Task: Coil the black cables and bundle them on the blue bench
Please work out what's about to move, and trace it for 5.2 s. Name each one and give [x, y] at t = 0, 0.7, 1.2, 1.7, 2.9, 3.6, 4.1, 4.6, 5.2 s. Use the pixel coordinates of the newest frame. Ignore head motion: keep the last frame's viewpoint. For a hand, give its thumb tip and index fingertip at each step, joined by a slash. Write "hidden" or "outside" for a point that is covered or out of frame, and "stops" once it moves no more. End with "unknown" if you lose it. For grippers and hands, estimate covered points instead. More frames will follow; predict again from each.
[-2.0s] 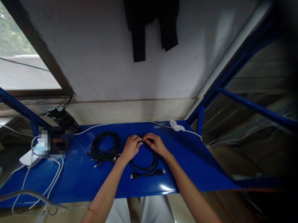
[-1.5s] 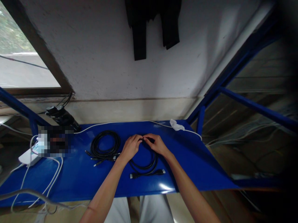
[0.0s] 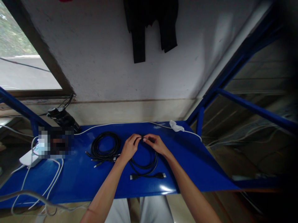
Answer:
left hand: [140, 138]/[142, 137] [141, 140]/[144, 138] [141, 140]/[144, 138] [140, 139]/[143, 138] [143, 146]/[146, 142] [143, 144]/[146, 144] [142, 145]/[145, 145] [141, 143]/[143, 142] [140, 141]/[143, 140]
right hand: [144, 139]/[143, 140] [145, 138]/[143, 139] [147, 137]/[145, 138] [144, 143]/[143, 144] [144, 145]/[148, 149] [145, 143]/[148, 147] [145, 143]/[148, 148] [143, 142]/[143, 143] [142, 142]/[142, 141]

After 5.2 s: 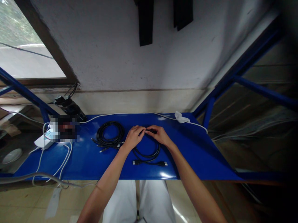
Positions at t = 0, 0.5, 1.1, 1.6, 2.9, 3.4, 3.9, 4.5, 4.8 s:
left hand: [144, 131]/[147, 130] [107, 129]/[107, 123] [75, 132]/[74, 124] [87, 134]/[87, 131] [148, 131]/[151, 128] [147, 130]/[148, 129] stops

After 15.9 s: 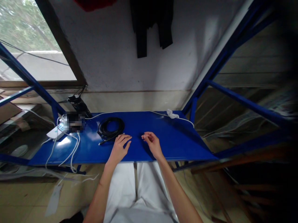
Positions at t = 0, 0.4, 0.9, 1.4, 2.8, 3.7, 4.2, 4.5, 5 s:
bundle of coiled black cables: [111, 129] [111, 129] [111, 129] [111, 129] [116, 127] [129, 122] stops
left hand: [128, 141]/[132, 137] [110, 141]/[113, 133] [110, 140]/[112, 138] [111, 138]/[113, 137] [121, 131]/[120, 131] [136, 128]/[136, 126] [133, 126]/[136, 124] stops
right hand: [144, 135]/[144, 134] [143, 137]/[144, 134] [143, 136]/[144, 134] [143, 136]/[144, 134] [125, 137]/[126, 137] [137, 128]/[137, 128] [135, 127]/[136, 126] [135, 127]/[137, 128] [135, 128]/[140, 127]

